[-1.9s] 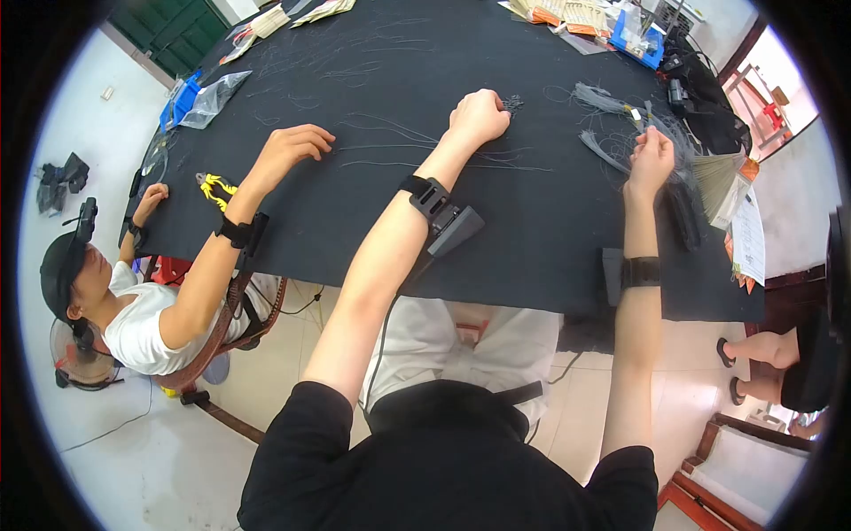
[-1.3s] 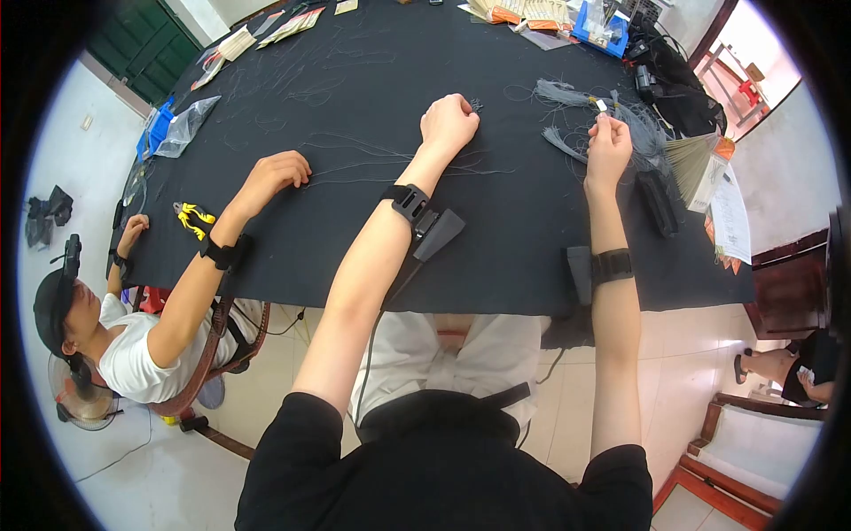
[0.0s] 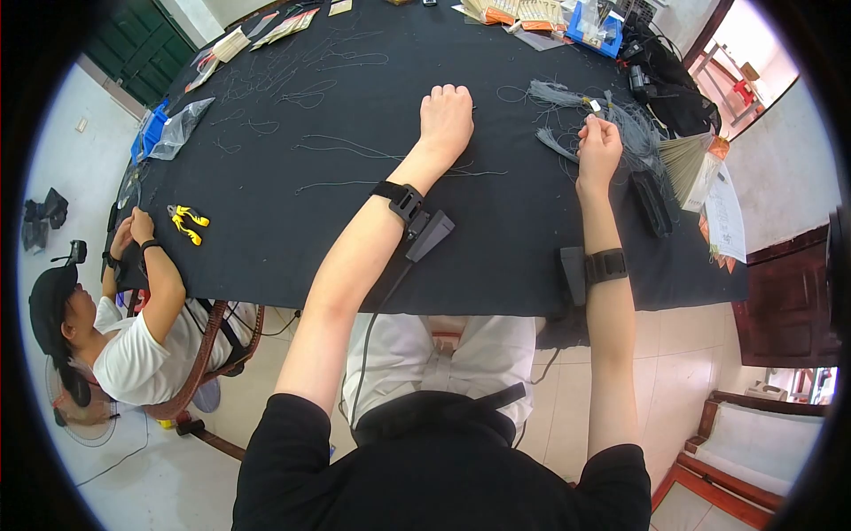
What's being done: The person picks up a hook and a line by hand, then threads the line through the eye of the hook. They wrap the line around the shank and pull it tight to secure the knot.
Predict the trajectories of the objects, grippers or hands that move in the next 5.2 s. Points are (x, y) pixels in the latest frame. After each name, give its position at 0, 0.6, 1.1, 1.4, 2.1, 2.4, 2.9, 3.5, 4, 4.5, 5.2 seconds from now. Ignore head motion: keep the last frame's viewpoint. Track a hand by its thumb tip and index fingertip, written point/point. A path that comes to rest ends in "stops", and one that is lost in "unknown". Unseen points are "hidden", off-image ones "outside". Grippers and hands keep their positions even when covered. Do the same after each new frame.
small dark fishing hook: hidden (471, 108) (475, 112) (484, 115) (485, 121) (479, 124) hidden hidden hidden hidden (461, 234)
tied bundle of gray lines: (564, 150) (564, 150) (564, 150) (564, 150) (564, 150) (564, 150) (607, 162) (581, 171) (584, 164) (640, 87) (538, 116)
left hand: (462, 106)/(458, 103) (467, 107)/(467, 102) (473, 113)/(476, 107) (480, 115)/(483, 110) (479, 126)/(474, 111) (474, 124)/(470, 115) (468, 226)/(471, 224) (496, 192)/(493, 186) (493, 182)/(495, 184) (491, 166)/(498, 151) (500, 176)/(508, 160)
right hand: (591, 114)/(586, 123) (587, 116)/(582, 123) (536, 129)/(536, 122) (483, 122)/(485, 118) (491, 118)/(487, 121) (500, 118)/(495, 111) (550, 132)/(557, 132) (563, 149)/(562, 146) (609, 115)/(610, 118) (663, 12)/(654, 10) (523, 147)/(517, 153)

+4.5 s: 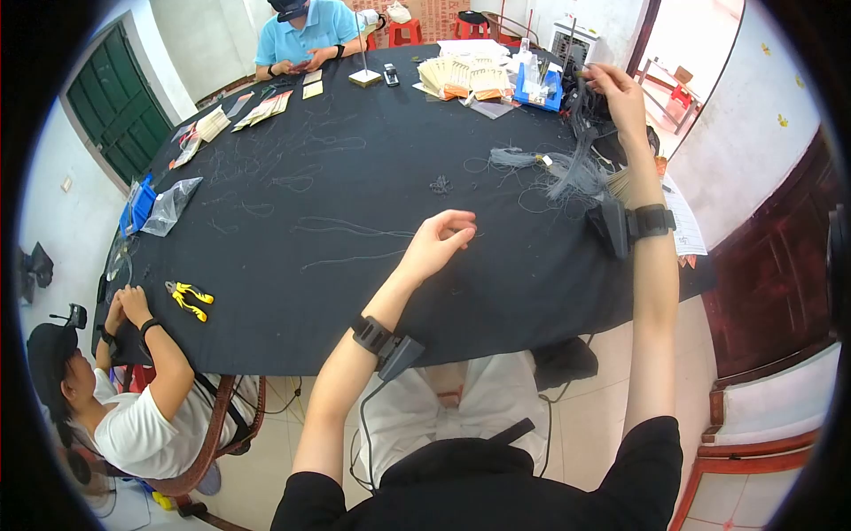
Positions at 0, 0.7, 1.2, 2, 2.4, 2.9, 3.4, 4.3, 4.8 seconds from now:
single gray fishing line: hidden hidden hidden hidden hidden hidden (548, 197) (567, 191) (467, 217)
tied bundle of gray lines: (581, 139) (506, 182) (503, 190) (505, 189) (506, 189) (506, 189) (515, 192) (524, 193) (524, 193)
left hand: (473, 230)/(475, 217) (481, 237)/(484, 223) (472, 233)/(478, 223) (471, 232)/(475, 223) (471, 231)/(475, 224) (471, 230)/(475, 224) (468, 234)/(471, 229) (473, 229)/(472, 217) (456, 205)/(472, 200)
right hand: (592, 69)/(585, 68) (497, 211)/(492, 216) (528, 198)/(527, 204) (505, 237)/(511, 235) (505, 237)/(513, 232) (501, 236)/(507, 231) (575, 172)/(575, 179) (573, 166)/(577, 164) (472, 222)/(477, 222)

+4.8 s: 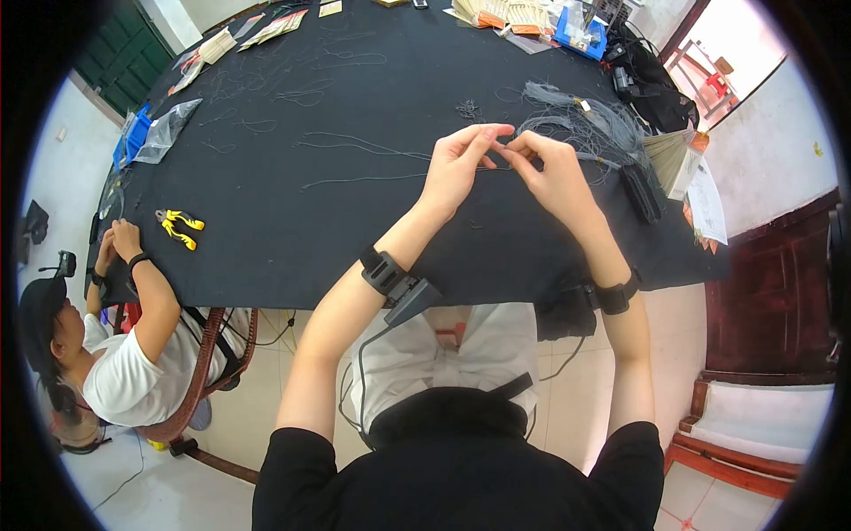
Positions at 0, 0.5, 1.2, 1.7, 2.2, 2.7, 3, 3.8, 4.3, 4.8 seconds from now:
small dark fishing hook: (475, 226) (475, 226) (475, 226) (475, 226) (475, 226) (469, 223) (470, 189) (477, 176) (466, 186) (465, 186)
single gray fishing line: (503, 145) (518, 137) (373, 170) (311, 229) (314, 228) (317, 226) (326, 216) stops
left hand: (493, 129)/(511, 127) (435, 93)/(461, 106) (276, 138)/(296, 144) (448, 202)/(449, 160) (440, 172)/(439, 178) (450, 167)/(449, 168) (462, 183)/(463, 181) (457, 184)/(458, 182) stops
right hand: (509, 152)/(514, 152) (576, 148)/(580, 148) (474, 165)/(467, 187) (466, 183)/(465, 201) (480, 196)/(486, 199) (478, 227)/(481, 225) (476, 195)/(477, 204) (482, 172)/(474, 175) (473, 184)/(470, 187) (471, 184)/(466, 188)

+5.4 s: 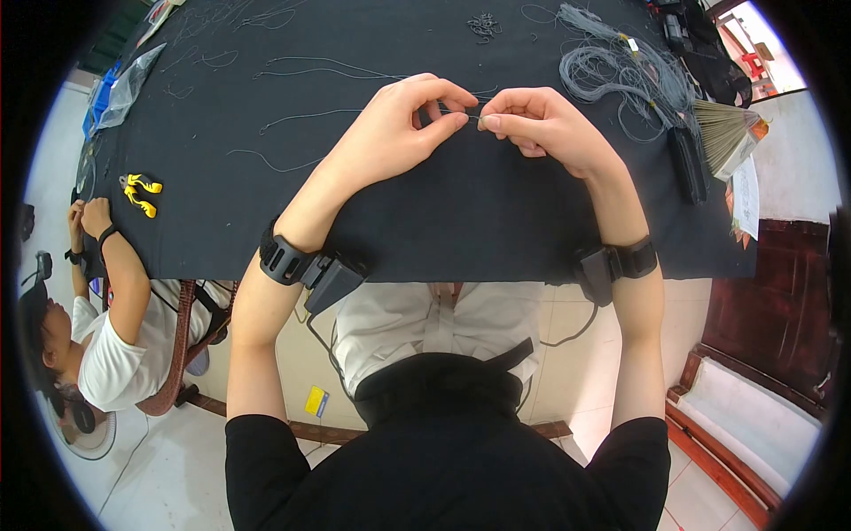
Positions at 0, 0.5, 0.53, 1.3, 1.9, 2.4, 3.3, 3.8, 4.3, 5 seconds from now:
single gray fishing line: (289, 169) (289, 169) (290, 169) (290, 169) (292, 167) (294, 167) (296, 167) (296, 167) (295, 167) (356, 188)
left hand: (468, 116)/(468, 107) (465, 119)/(461, 117) (465, 118)/(461, 116) (467, 119)/(466, 115) (467, 115)/(463, 106) (469, 121)/(471, 113) (469, 118)/(468, 113) (468, 122)/(470, 114) (470, 116)/(470, 110) (570, 144)/(568, 141)
right hand: (490, 124)/(480, 126) (489, 124)/(479, 127) (489, 123)/(479, 126) (485, 117)/(481, 127) (489, 114)/(486, 125) (487, 116)/(483, 129) (489, 111)/(480, 122) (486, 115)/(480, 123) (486, 113)/(478, 122) (459, 203)/(443, 209)

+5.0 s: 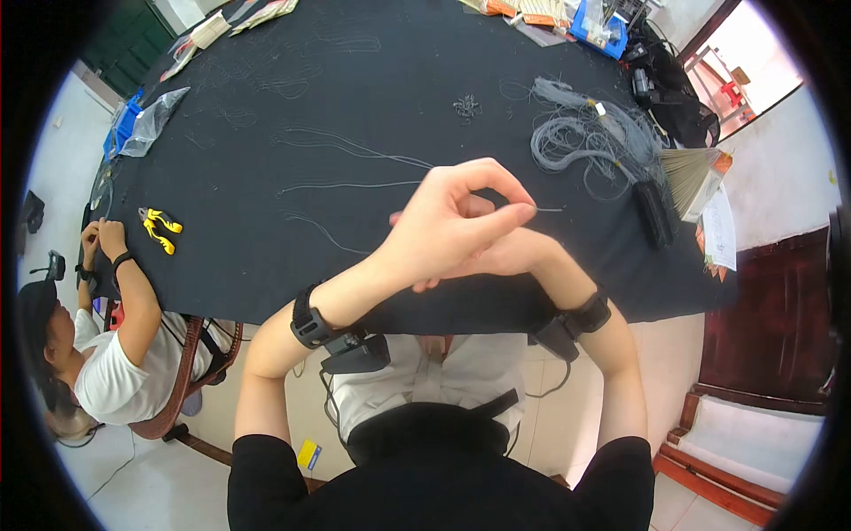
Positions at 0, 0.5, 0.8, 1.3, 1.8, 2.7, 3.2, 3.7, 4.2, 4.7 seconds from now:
single gray fishing line: (359, 252) (445, 232) (467, 151) (479, 169) (488, 170) (479, 225) (483, 228) (478, 225) stops
left hand: (519, 216)/(519, 213) (429, 149)/(429, 149) (417, 157)/(417, 156) (424, 169)/(422, 167) (423, 174)/(419, 177) (449, 210)/(450, 202) (448, 213)/(453, 207) (447, 212)/(453, 207) (439, 198)/(447, 192) (444, 204)/(450, 200)
right hand: (438, 267)/(426, 271) (471, 180)/(462, 212) (550, 122)/(548, 145) (545, 132)/(542, 116) (562, 133)/(572, 121) (477, 199)/(471, 181) (476, 202)/(465, 185) (469, 202)/(458, 193) (477, 190)/(477, 201) (472, 200)/(473, 209)

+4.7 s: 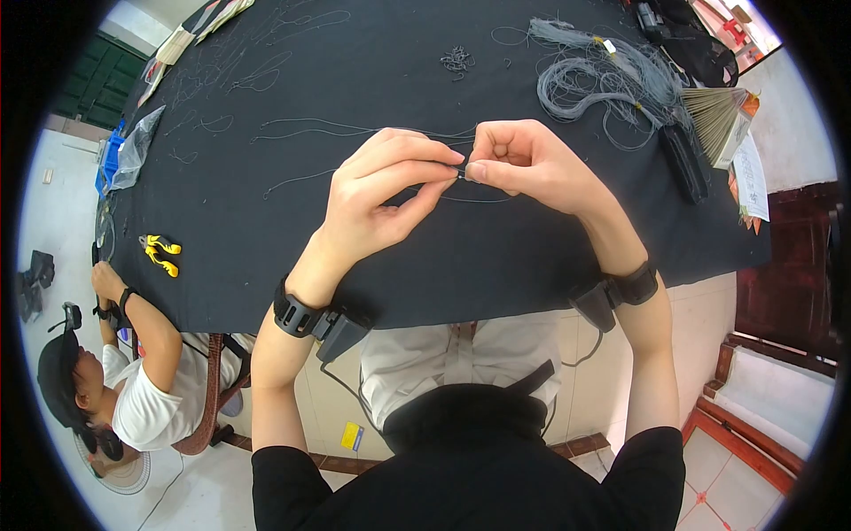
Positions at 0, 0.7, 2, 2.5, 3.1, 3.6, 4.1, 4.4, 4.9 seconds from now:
small dark fishing hook: (460, 174) (461, 177) (450, 166) (460, 176) (438, 148) (451, 162) (464, 176) stops
single gray fishing line: (479, 200) (478, 201) (468, 201) (476, 199) (452, 208) (469, 209) (478, 216) (479, 217) (477, 224)
left hand: (441, 178)/(446, 174) (441, 180)/(446, 176) (435, 171)/(439, 165) (445, 178)/(450, 172) (427, 151)/(429, 147) (442, 169)/(445, 168) (452, 178)/(455, 175) stops
right hand: (473, 171)/(477, 180) (473, 174)/(474, 181) (458, 175)/(465, 182) (460, 155)/(469, 164) (447, 173)/(457, 183) (455, 167)/(460, 176) (466, 147)/(464, 166) (466, 145)/(467, 164) (458, 157)/(456, 172)

